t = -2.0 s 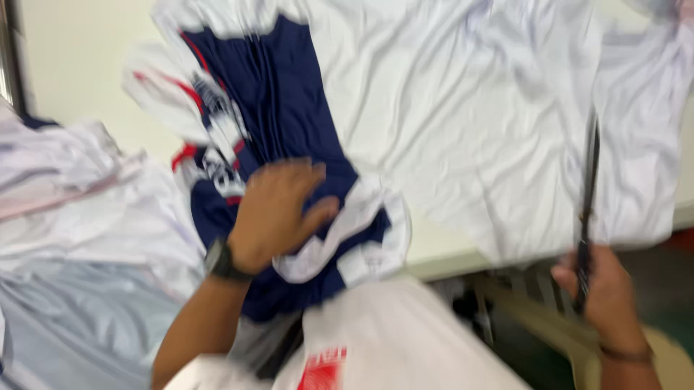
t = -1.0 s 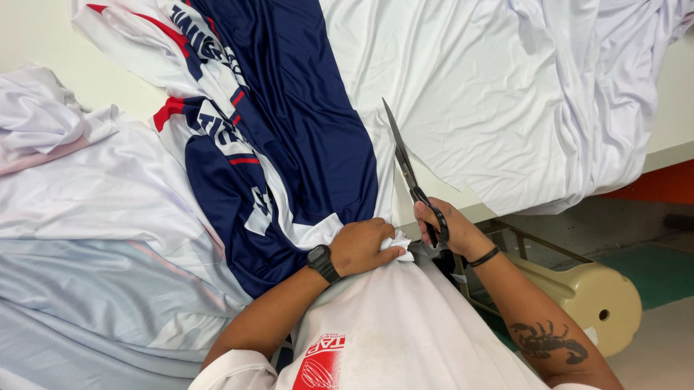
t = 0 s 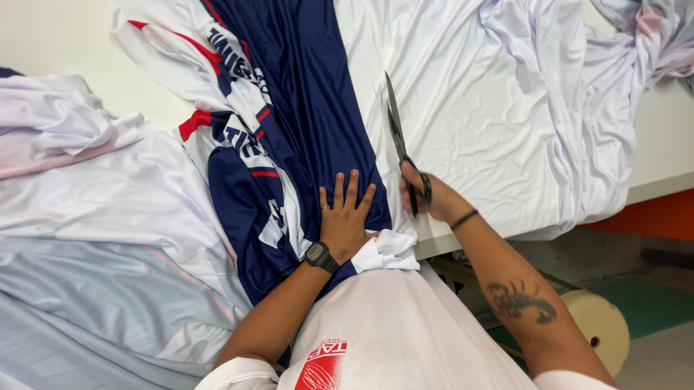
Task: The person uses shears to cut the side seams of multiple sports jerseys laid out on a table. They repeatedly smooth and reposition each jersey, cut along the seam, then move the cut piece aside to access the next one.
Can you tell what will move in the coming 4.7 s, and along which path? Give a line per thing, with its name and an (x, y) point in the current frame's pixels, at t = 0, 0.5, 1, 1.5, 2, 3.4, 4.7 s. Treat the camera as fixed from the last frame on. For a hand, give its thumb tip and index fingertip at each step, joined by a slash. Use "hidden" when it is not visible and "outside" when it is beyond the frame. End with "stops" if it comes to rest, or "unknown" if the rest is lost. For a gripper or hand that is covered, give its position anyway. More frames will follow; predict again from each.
black-handled tailor's shears: (401, 149) (398, 150) (404, 154) (400, 124) (394, 121) (425, 155) (387, 200)
navy, white and red jersey panel: (298, 135) (298, 135) (298, 135) (298, 135) (298, 135) (273, 113) (280, 185)
left hand: (382, 234)/(372, 185) (355, 227)/(361, 186) (363, 155)/(359, 122) (364, 164)/(351, 125) (351, 151)/(329, 116) (349, 190)/(329, 150) (339, 156)/(306, 103)
right hand: (404, 163)/(401, 188) (375, 150)/(384, 185) (384, 157)/(386, 187) (392, 129)/(396, 163) (398, 133)/(397, 164) (432, 194)/(453, 189) (393, 223)/(394, 241)

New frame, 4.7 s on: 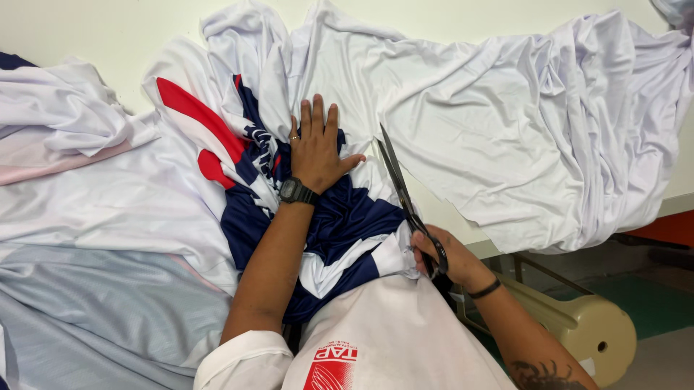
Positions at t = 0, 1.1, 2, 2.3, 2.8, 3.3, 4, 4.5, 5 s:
black-handled tailor's shears: (409, 208) (381, 151) (372, 122) (357, 73) (465, 107) (558, 107) hidden hidden (531, 106)
navy, white and red jersey panel: (304, 190) (295, 176) (295, 176) (295, 176) (295, 176) (339, 152) (342, 165) outside outside
long white jersey fabric with grey and pink print: (537, 135) (537, 135) (537, 135) (537, 135) (588, 147) (633, 133) (545, 102) stops
left hand: (361, 160)/(331, 105) (364, 165)/(330, 104) (363, 163)/(332, 103) (362, 162)/(332, 102) (346, 140)/(301, 89) outside (331, 247)/(316, 223) unknown
right hand: (414, 232)/(414, 248) (387, 167)/(384, 192) (377, 133)/(377, 165) (350, 74)/(358, 112) (451, 142)/(479, 149) (529, 135)/(556, 142) unknown

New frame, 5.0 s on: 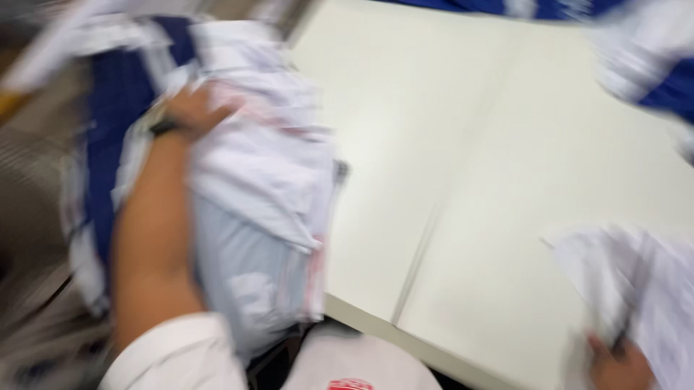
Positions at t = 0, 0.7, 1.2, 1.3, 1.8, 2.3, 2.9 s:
black-handled tailor's shears: (630, 309) (524, 246) outside outside outside outside outside
long white jersey fabric with grey and pink print: (645, 292) outside (561, 256) (587, 266) (545, 235) (485, 157) (506, 159)
left hand: (233, 89)/(193, 60) (496, 325)/(502, 297) (461, 115)/(439, 60) (495, 202)/(496, 142) outside (344, 62)/(326, 51) (476, 185)/(473, 168)
right hand: (588, 326)/(617, 351) (513, 311)/(519, 300) outside outside outside outside outside

